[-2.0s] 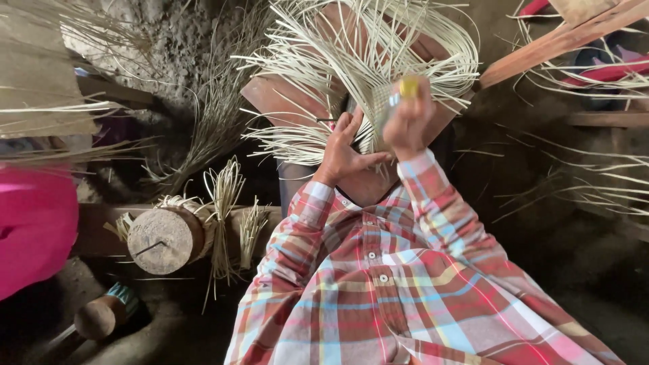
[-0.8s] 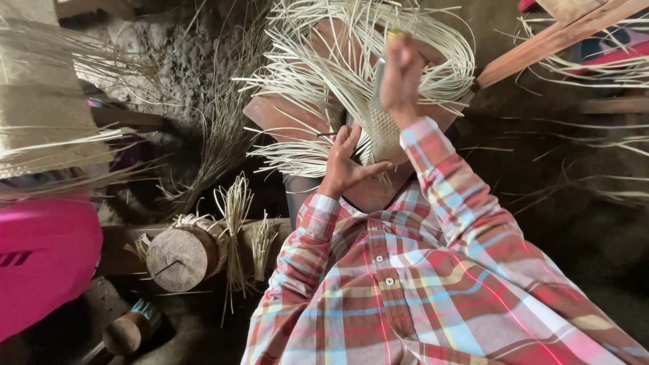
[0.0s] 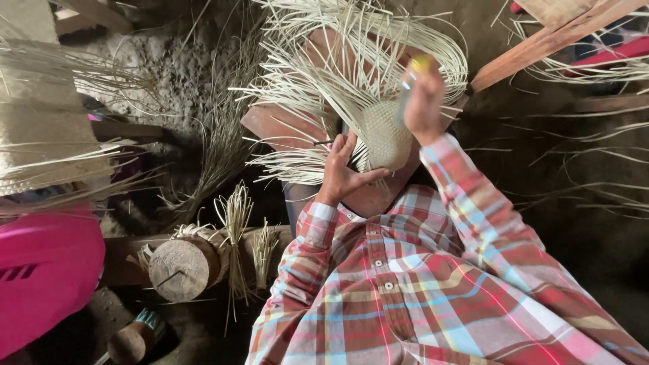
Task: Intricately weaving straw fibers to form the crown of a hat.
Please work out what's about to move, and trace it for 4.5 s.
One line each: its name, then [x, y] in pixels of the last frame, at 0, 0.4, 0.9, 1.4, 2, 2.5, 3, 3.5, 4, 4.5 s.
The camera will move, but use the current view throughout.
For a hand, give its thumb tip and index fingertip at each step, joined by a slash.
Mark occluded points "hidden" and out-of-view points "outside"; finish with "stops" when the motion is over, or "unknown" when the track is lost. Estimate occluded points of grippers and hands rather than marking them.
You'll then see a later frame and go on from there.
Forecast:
small glass bottle with yellow cap: [412, 86] [386, 66] [381, 69] [401, 79] [400, 76] [400, 96] [397, 139] [406, 87] [423, 111] [428, 149]
left hand: [386, 173]/[357, 130] [386, 174]/[359, 130] [385, 171]/[355, 127] [386, 171]/[358, 127] [387, 170]/[357, 124] [387, 170]/[358, 124] [386, 171]/[356, 124] [386, 175]/[354, 128] [363, 142]/[359, 136] [378, 138]/[371, 132]
right hand: [417, 74]/[404, 85] [391, 29]/[398, 63] [387, 28]/[381, 61] [407, 60]/[397, 79] [408, 58]/[396, 77] [406, 88]/[392, 95] [405, 139]/[393, 128] [413, 65]/[407, 85] [438, 84]/[431, 104] [441, 165]/[418, 136]

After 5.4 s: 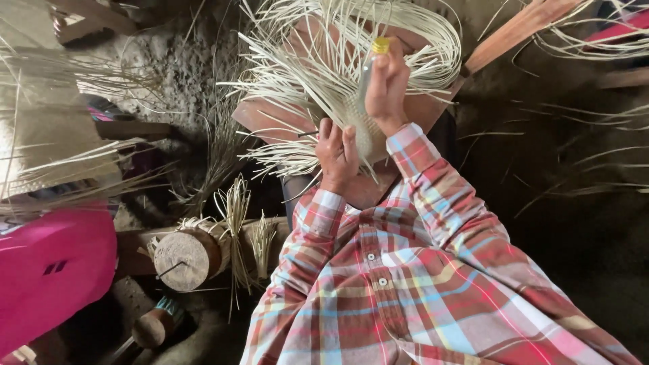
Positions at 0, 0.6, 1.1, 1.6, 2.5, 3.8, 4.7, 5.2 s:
small glass bottle with yellow cap: [371, 77] [370, 75] [362, 69] [382, 80] [376, 153] [366, 121] [378, 71] [363, 57]
right hand: [382, 57]/[369, 53] [382, 55]/[368, 65] [373, 48]/[362, 58] [391, 69]/[376, 72] [388, 144]/[376, 127] [383, 123]/[367, 117] [377, 61]/[373, 71] [365, 23]/[361, 10]

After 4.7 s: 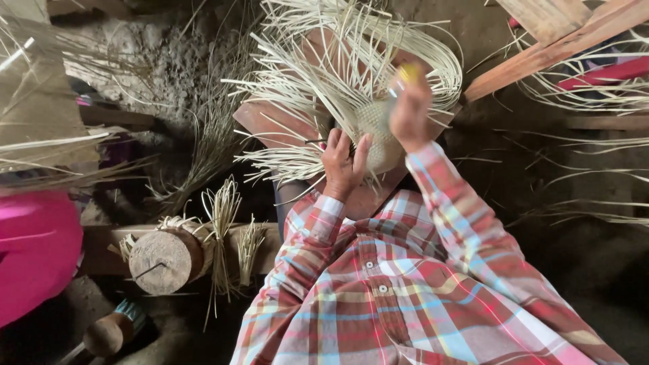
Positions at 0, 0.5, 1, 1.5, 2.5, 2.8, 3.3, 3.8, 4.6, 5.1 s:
small glass bottle with yellow cap: [400, 89] [381, 75] [376, 72] [389, 93] [410, 124] stops
woven straw hat crown on wooden form: [370, 136] [370, 137] [375, 135] [377, 136] [364, 149] [363, 150] [365, 148] [362, 152] [362, 162] [366, 152]
left hand: [366, 137]/[355, 144] [367, 136]/[357, 145] [368, 135]/[356, 148] [370, 136]/[360, 139] [341, 141]/[350, 128] [341, 129]/[343, 118] [346, 131]/[353, 123] [339, 131]/[340, 123] [349, 131]/[355, 123] [360, 114]/[352, 117]
right hand: [396, 80]/[390, 89] [389, 43]/[382, 30] [376, 28]/[384, 65] [415, 134]/[417, 130] [367, 140]/[361, 122] [361, 128]/[355, 113] [358, 122]/[352, 109] [336, 109]/[344, 116] [390, 206]/[377, 204] [384, 179]/[374, 175]

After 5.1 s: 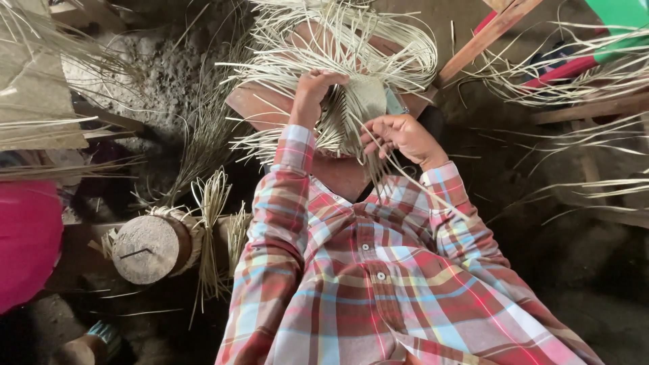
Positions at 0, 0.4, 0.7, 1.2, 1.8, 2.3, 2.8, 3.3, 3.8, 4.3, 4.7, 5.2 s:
woven straw hat crown on wooden form: [355, 109] [356, 105] [360, 108] [328, 61] [350, 100] [355, 103] [347, 106] [349, 105] [349, 105] [343, 104] stops
left hand: [348, 77]/[341, 79] [348, 76]/[339, 88] [362, 80]/[339, 91] [302, 100]/[286, 59] [335, 128]/[317, 112] [345, 117]/[326, 102] [349, 112]/[331, 98] [353, 110]/[329, 106] [344, 106]/[318, 86] [333, 107]/[330, 112] [322, 116]/[321, 120] [250, 147]/[242, 140]
right hand: [373, 128]/[363, 130] [350, 132]/[340, 144] [393, 127]/[335, 155] [358, 63]/[312, 85] [361, 85]/[355, 73] [379, 61]/[384, 59] [381, 90]/[370, 89] [372, 65]/[371, 81] [367, 89]/[379, 77] [349, 96]/[360, 72] [334, 103]/[359, 73] [334, 102]/[359, 72]

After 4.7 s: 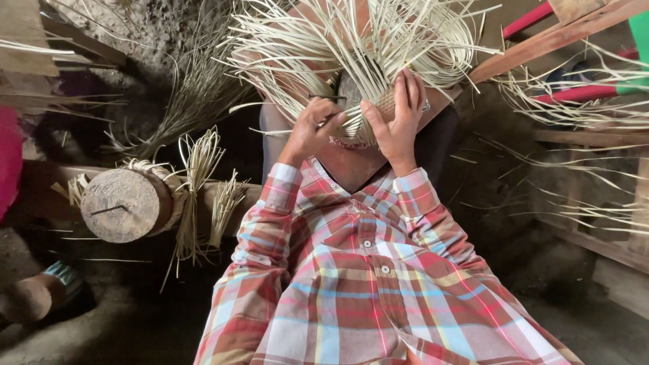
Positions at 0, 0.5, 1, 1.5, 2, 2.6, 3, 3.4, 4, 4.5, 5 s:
left hand: [346, 116]/[343, 118] [257, 130]/[251, 121] [361, 115]/[358, 100] [370, 104]/[358, 98] [367, 104]/[365, 76] [364, 103]/[344, 60] [366, 103]/[344, 61] [367, 101]/[357, 69] [367, 100]/[359, 79] [370, 97]/[352, 80] [376, 97]/[356, 76]
right hand: [362, 104]/[395, 75] [362, 103]/[396, 74] [360, 104]/[396, 74] [376, 102]/[397, 75] [387, 89]/[380, 83] [366, 104]/[368, 93] [367, 100]/[373, 97] [381, 106]/[374, 104] [382, 106]/[377, 103] [389, 99]/[379, 99] [390, 104]/[385, 106]

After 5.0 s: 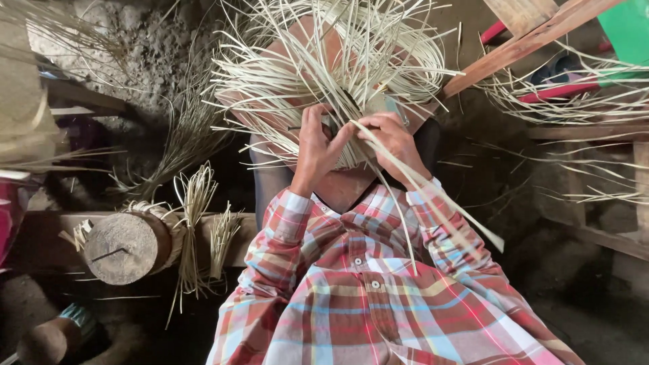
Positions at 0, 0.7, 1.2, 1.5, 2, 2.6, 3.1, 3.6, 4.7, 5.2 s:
left hand: [350, 126]/[329, 108] [352, 128]/[350, 108] [358, 127]/[335, 99] [355, 126]/[333, 97] [356, 126]/[348, 101] [358, 123]/[351, 100] [362, 120]/[351, 100] [362, 116]/[348, 102] [340, 132]/[336, 133] [334, 132]/[333, 125]
right hand: [361, 133]/[357, 135] [361, 122]/[353, 104] [368, 131]/[359, 132] [363, 114]/[353, 116] [370, 106]/[360, 94] [372, 121]/[362, 125] [370, 121]/[371, 124] [367, 108]/[376, 114] [358, 154]/[355, 116] [353, 74]/[351, 55]

